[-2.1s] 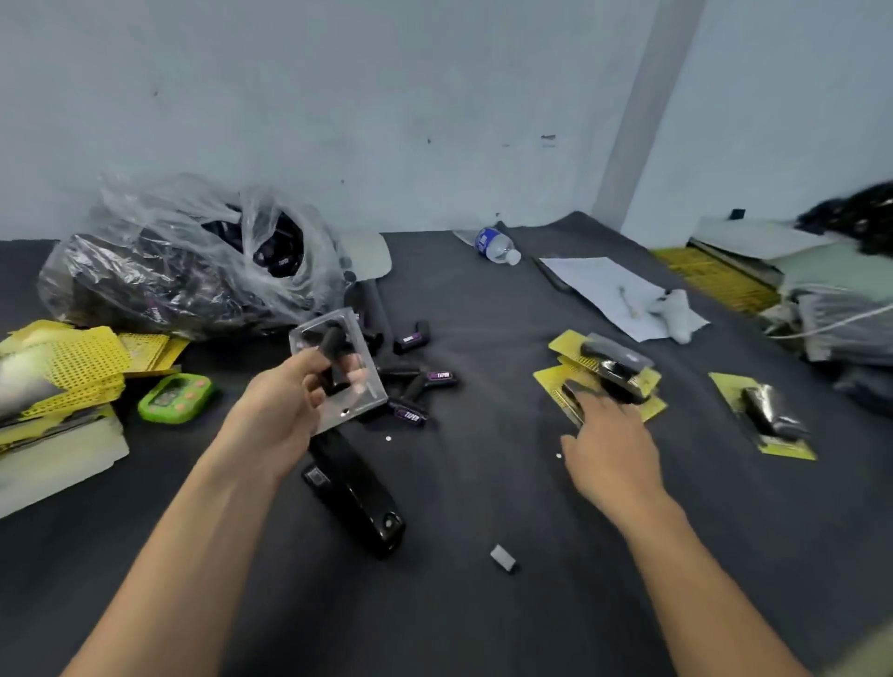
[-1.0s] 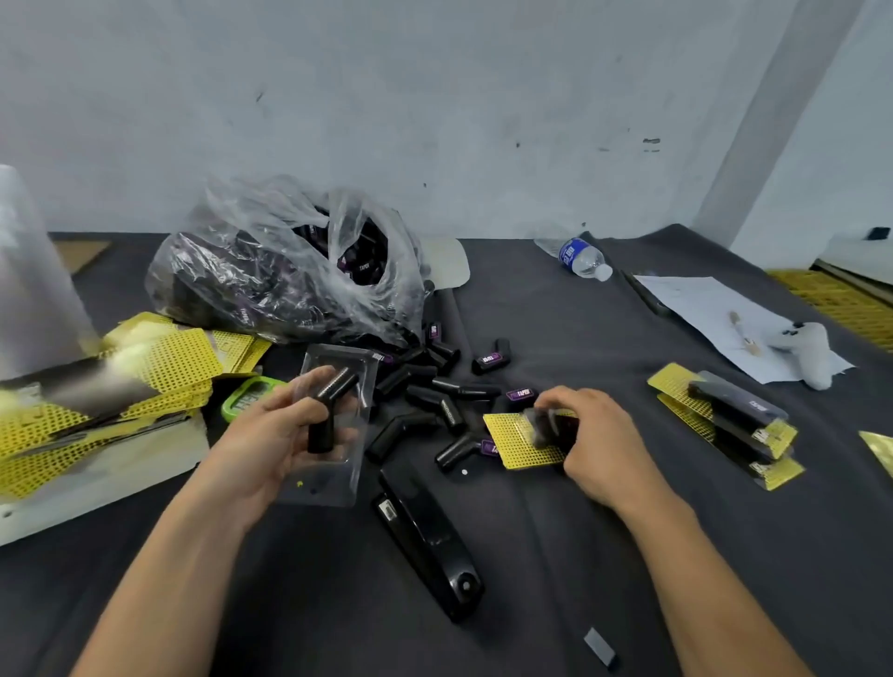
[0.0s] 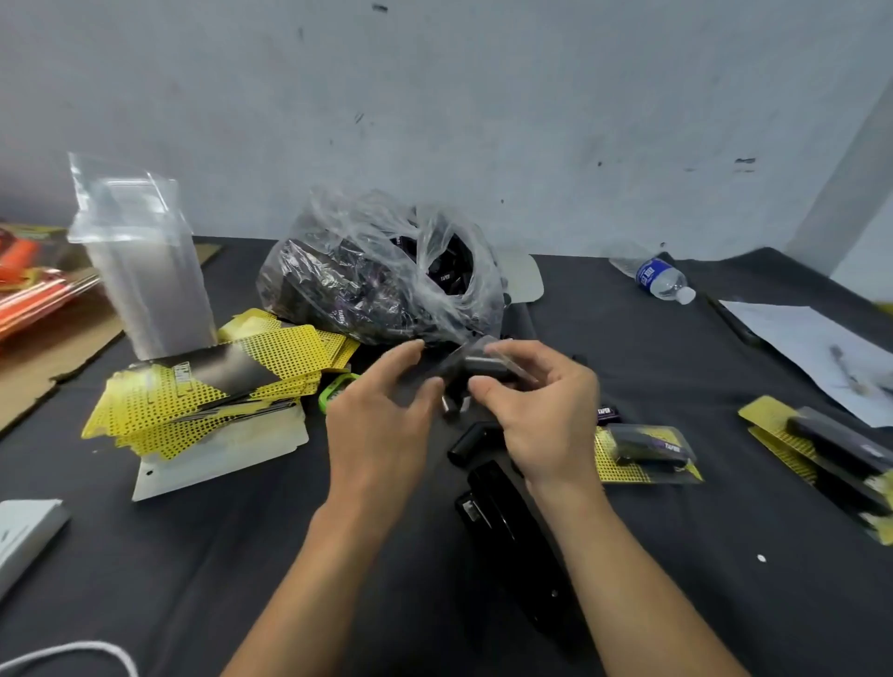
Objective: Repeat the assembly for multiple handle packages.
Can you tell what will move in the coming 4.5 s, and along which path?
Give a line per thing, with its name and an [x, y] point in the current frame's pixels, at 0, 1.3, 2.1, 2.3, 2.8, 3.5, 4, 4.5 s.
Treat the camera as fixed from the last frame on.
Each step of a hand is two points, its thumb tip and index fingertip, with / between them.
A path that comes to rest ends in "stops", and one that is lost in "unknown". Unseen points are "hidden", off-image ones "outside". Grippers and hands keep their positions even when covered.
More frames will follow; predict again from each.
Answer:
clear blister shell with black handle: [474, 370] [433, 364] [361, 487] [364, 496] [380, 457] [382, 429] [397, 433] [411, 434]
yellow and black backing card: [216, 374] [216, 374] [216, 374] [187, 389] [306, 315] [464, 462] [547, 443] [546, 441]
left hand: [435, 380]/[430, 347] [405, 372]/[374, 332] [355, 439]/[355, 437] [348, 435]/[347, 433] [369, 448]/[369, 443] [376, 429]/[380, 426] [386, 432]/[405, 421] [399, 432]/[414, 418]
right hand: [474, 383]/[483, 354] [463, 352]/[468, 341] [266, 388]/[213, 348] [259, 369]/[222, 374] [334, 313]/[316, 318] [446, 517]/[458, 452] [550, 419]/[495, 418] [553, 409]/[497, 412]

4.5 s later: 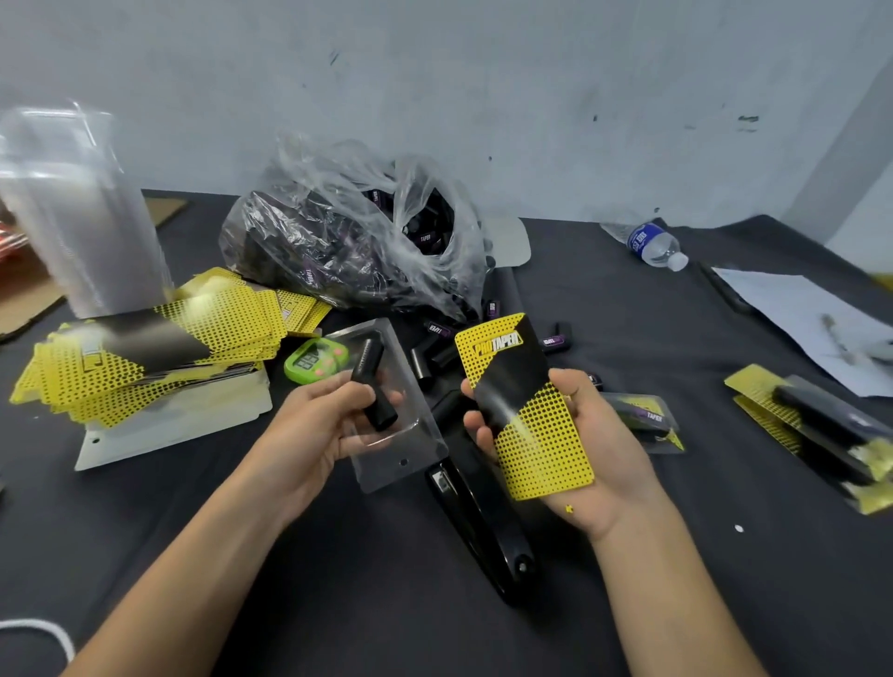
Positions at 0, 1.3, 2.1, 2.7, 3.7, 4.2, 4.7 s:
clear blister shell with black handle: [381, 399] [398, 385] [390, 382] [388, 382] [393, 382] [380, 365] [376, 353]
yellow and black backing card: [523, 406] [530, 395] [567, 452] [565, 418] [527, 407] [511, 453] [508, 446]
left hand: [368, 397]/[385, 382] [393, 380]/[408, 362] [384, 377]/[393, 354] [382, 377]/[394, 355] [388, 380]/[404, 365] [373, 364]/[380, 352] [368, 357]/[376, 334]
right hand: [530, 371]/[471, 375] [555, 368]/[488, 356] [557, 401]/[553, 384] [589, 370]/[588, 362] [555, 375]/[557, 372] [504, 423]/[496, 452] [498, 420]/[541, 435]

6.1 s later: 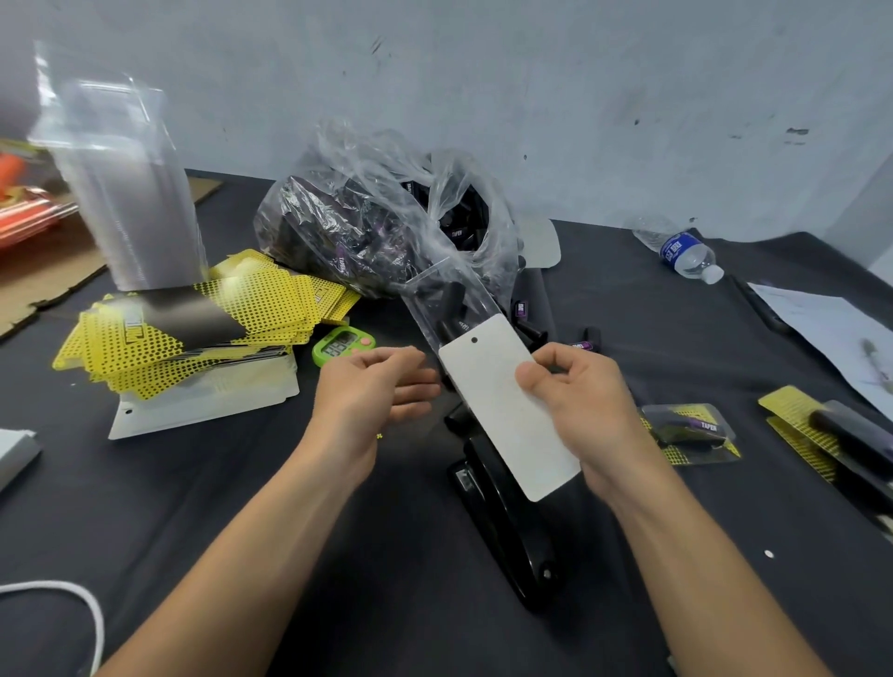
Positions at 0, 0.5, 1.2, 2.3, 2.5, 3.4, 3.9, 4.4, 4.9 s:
clear blister shell with black handle: [452, 304] [448, 304] [456, 310] [458, 298] [482, 302] [502, 302] [493, 301] [482, 311] [414, 335]
yellow and black backing card: [509, 406] [497, 407] [500, 423] [496, 389] [501, 401] [511, 397] [506, 399] [502, 405] [493, 420]
left hand: [417, 355]/[422, 358] [455, 381]/[444, 371] [454, 389]/[443, 382] [462, 390]/[456, 380] [466, 400]/[460, 387] [479, 391]/[478, 357] [464, 397]/[473, 405] [456, 368]/[460, 369] [431, 368]/[428, 306]
right hand: [518, 368]/[519, 387] [507, 365]/[520, 394] [505, 382]/[512, 404] [513, 432]/[496, 404] [489, 408]/[490, 388] [496, 408]/[485, 399] [496, 404]/[484, 390] [485, 403]/[478, 407] [515, 412]/[508, 417]

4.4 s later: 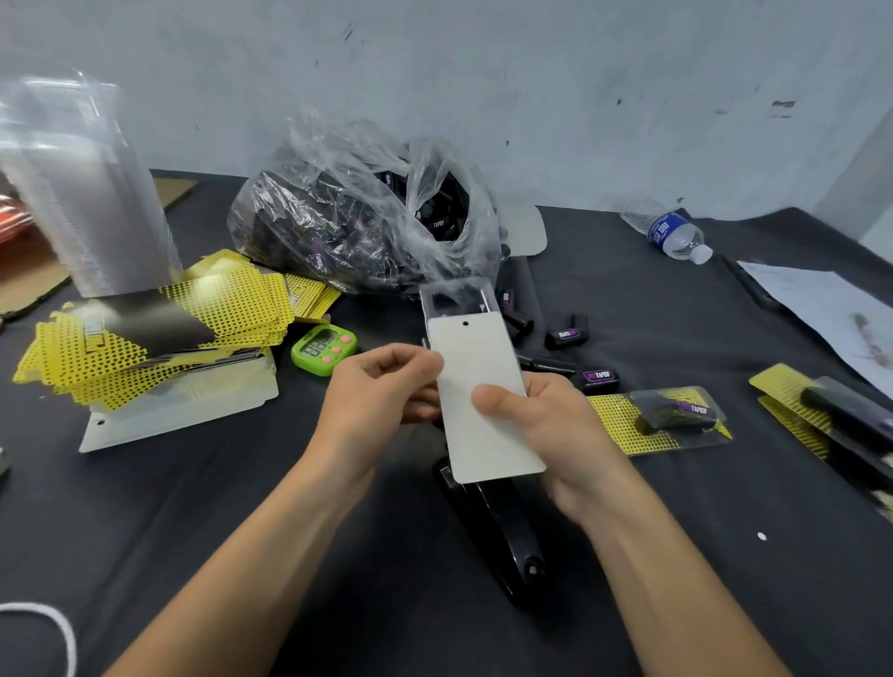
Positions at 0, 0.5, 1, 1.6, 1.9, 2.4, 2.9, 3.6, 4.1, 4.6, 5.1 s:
clear blister shell with black handle: [459, 300] [390, 329] [383, 362] hidden hidden hidden hidden [420, 339] [431, 344] [389, 333] [390, 339]
yellow and black backing card: [484, 396] [475, 413] [480, 377] [475, 389] [482, 389] [475, 392] [460, 377] [428, 366] [441, 369] [403, 355] [400, 364]
black stapler: [493, 528] [493, 528] [493, 528] [493, 528] [493, 528] [493, 528] [493, 528] [493, 528] [493, 528] [485, 513] [484, 491]
left hand: [436, 361]/[439, 362] [410, 362]/[404, 298] [373, 338]/[388, 319] [404, 385]/[401, 349] [395, 385]/[395, 350] [394, 384]/[404, 351] [392, 372]/[387, 346] [407, 372]/[417, 343] [444, 376]/[448, 372] [400, 353]/[398, 341] [398, 362]/[400, 345]
right hand: [465, 396]/[459, 400] [497, 403]/[491, 408] [521, 390]/[510, 372] [513, 397]/[512, 371] [522, 391]/[511, 370] [510, 399]/[513, 377] [520, 390]/[501, 385] [493, 403]/[475, 366] [475, 404]/[465, 399] [479, 504]/[532, 499] [483, 462]/[515, 461]

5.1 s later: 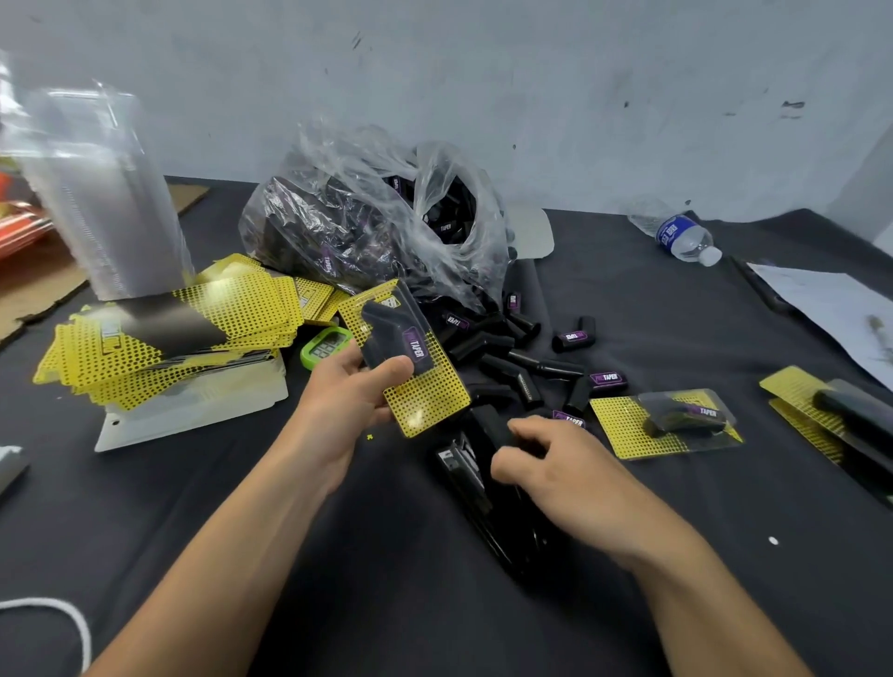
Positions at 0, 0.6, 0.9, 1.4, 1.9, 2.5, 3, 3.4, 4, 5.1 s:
clear blister shell with black handle: [398, 341] [403, 353] [411, 360] [421, 343] [435, 330] [432, 323] [436, 324] [442, 324] [406, 333] [493, 383]
yellow and black backing card: [407, 366] [407, 378] [412, 386] [427, 368] [439, 351] [439, 339] [444, 340] [447, 343] [423, 353] [515, 386]
black stapler: [491, 491] [483, 453] [491, 439] [501, 450] [495, 475] [484, 479] [493, 477] [499, 478] [502, 517] [500, 521]
left hand: [406, 364]/[408, 347] [416, 373]/[413, 359] [425, 376]/[417, 364] [429, 362]/[435, 355] [441, 370]/[442, 344] [439, 364]/[445, 333] [443, 363]/[450, 334] [448, 362]/[453, 341] [419, 345]/[420, 339] [453, 371]/[463, 349]
right hand: [490, 463]/[523, 463] [458, 482]/[478, 438] [478, 465]/[488, 446] [451, 438]/[462, 406] [464, 452]/[448, 411] [446, 452]/[454, 407] [458, 438]/[455, 402] [463, 423]/[459, 398] [478, 419]/[463, 454] [581, 369]/[567, 378]

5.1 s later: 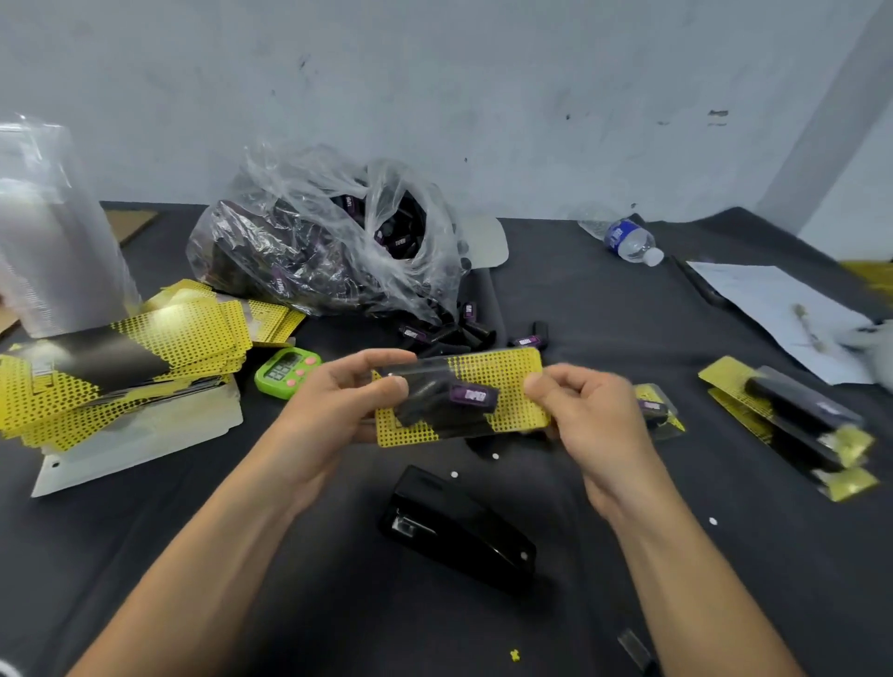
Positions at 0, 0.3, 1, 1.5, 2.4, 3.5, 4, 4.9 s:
clear blister shell with black handle: [446, 396] [480, 380] [479, 389] [473, 388] [467, 368] [449, 360] [480, 372] [476, 370]
yellow and black backing card: [467, 398] [495, 384] [499, 390] [487, 386] [483, 363] [469, 358] [498, 369] [492, 367]
packaged handle on yellow card: [656, 412] [609, 420] [489, 441] [495, 454] [495, 428] [499, 428] [492, 436] [485, 440]
left hand: [407, 388]/[416, 366] [441, 363]/[452, 350] [434, 371]/[461, 360] [421, 390]/[437, 371] [430, 405]/[439, 364] [402, 374]/[412, 366] [422, 387]/[446, 383] [424, 385]/[435, 378]
right hand: [530, 376]/[516, 386] [660, 445]/[617, 382] [520, 467]/[505, 382] [516, 482]/[510, 416] [553, 452]/[550, 399] [554, 425]/[554, 424] [550, 425]/[542, 431] [563, 442]/[543, 424]

